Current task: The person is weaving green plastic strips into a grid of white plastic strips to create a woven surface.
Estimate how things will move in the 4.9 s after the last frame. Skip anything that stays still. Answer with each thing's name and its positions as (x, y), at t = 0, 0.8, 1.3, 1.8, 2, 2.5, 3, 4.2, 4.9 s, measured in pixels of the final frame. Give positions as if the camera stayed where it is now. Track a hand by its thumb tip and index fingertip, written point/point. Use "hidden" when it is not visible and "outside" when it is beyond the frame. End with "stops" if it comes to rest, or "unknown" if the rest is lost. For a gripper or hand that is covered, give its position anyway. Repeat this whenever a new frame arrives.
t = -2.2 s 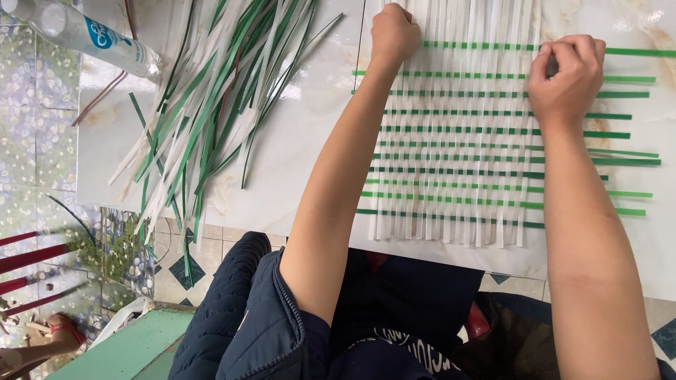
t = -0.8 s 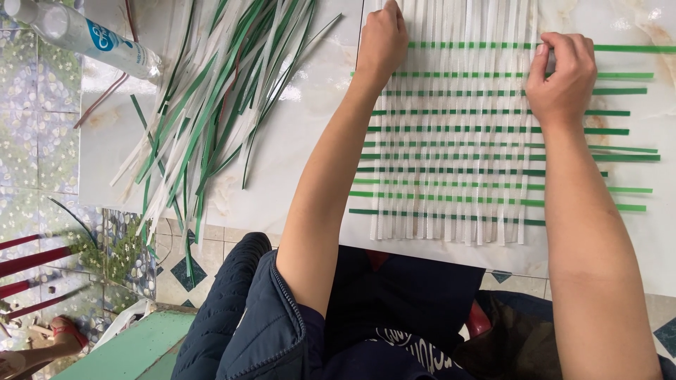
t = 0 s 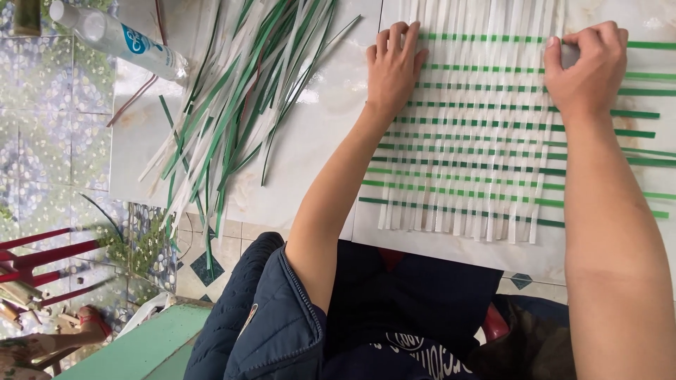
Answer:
green plastic strip: (533, 40) (533, 39) (542, 40) (541, 41) (542, 40) (545, 41) stops
left hand: (423, 49)/(413, 29) (400, 42)/(419, 18) (417, 14)/(413, 15) (418, 17)/(424, 19) (412, 19)/(422, 9) (405, 24)/(417, 3) (406, 17)/outside (418, 13)/(419, 12) (416, 32)/(416, 21)

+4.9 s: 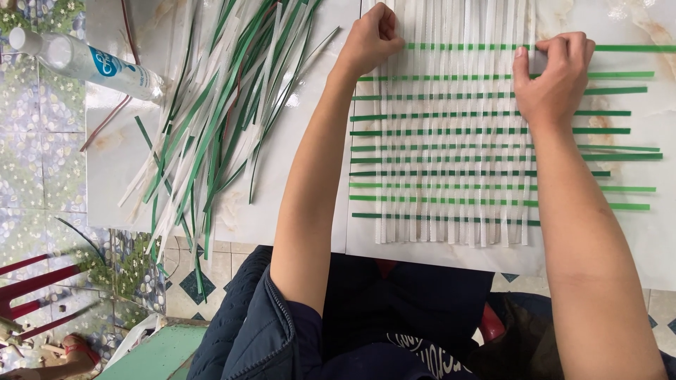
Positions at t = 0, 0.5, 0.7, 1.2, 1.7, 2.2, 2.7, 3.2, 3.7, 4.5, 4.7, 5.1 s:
left hand: (394, 43)/(393, 32) (394, 30)/(395, 35) (389, 31)/(396, 34) (390, 28)/(392, 35) (363, 28)/(381, 15) (372, 33)/(371, 21) (376, 38)/(383, 22) (379, 40)/(383, 17) (379, 42)/(381, 19) (379, 40)/(378, 20) (382, 34)/(384, 25) (378, 30)/(382, 30)

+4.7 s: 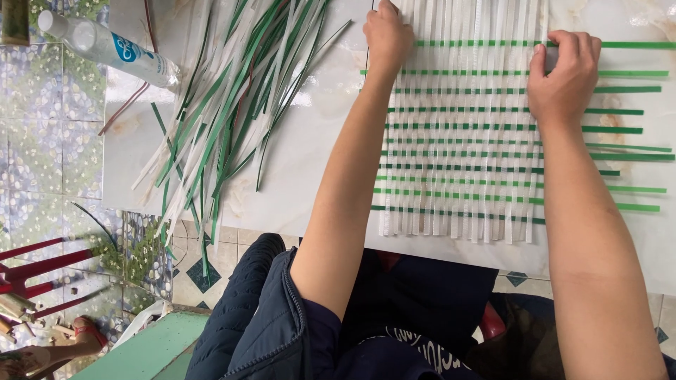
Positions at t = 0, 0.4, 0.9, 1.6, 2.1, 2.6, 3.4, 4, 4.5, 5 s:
green plastic strip: (530, 43) (528, 44) (528, 43) (527, 43) (527, 43) (526, 43) (517, 39) stops
left hand: (394, 30)/(396, 21) (389, 25)/(393, 25) (386, 28)/(395, 26) (386, 44)/(395, 18) (388, 35)/(399, 21) (372, 43)/(391, 19) (381, 81)/(377, 56) (386, 120)/(392, 88) (381, 113)/(395, 86) (378, 157)/(395, 89)
right hand: (542, 47)/(549, 39) (540, 47)/(548, 45) (532, 47)/(552, 37) (534, 46)/(551, 38) (534, 47)/(551, 39) (532, 47)/(554, 36) (529, 47)/(548, 35) (528, 48)/(547, 39) (533, 52)/(550, 47) (531, 54)/(547, 47)

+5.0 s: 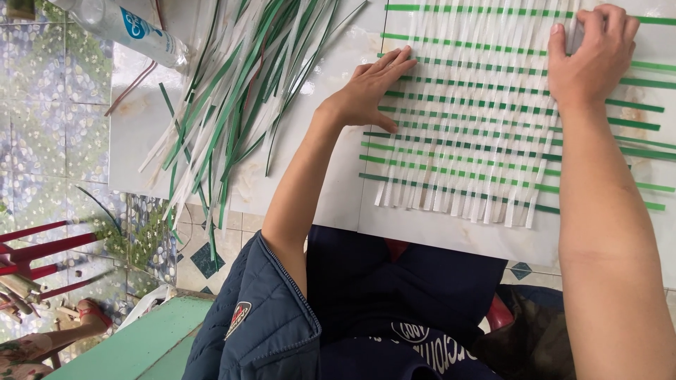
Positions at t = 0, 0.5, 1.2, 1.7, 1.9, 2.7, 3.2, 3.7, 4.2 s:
green plastic strip: (539, 13) (535, 12) (537, 16) (538, 32) stops
left hand: (394, 134)/(414, 62) (400, 132)/(414, 69) (450, 54)/(422, 11) (456, 46)/(421, 13) (457, 47)/(423, 25) (468, 67)/(429, 21) (462, 58)/(419, 17) (463, 60)/(423, 19) (458, 59)/(425, 21)
right hand: (557, 27)/(576, 19) (557, 27)/(574, 18) (565, 29)/(589, 18) (570, 26)/(594, 23) (574, 23)/(593, 26) (518, 60)/(562, 30) (515, 57)/(560, 38) (519, 57)/(573, 32) (525, 56)/(574, 35)

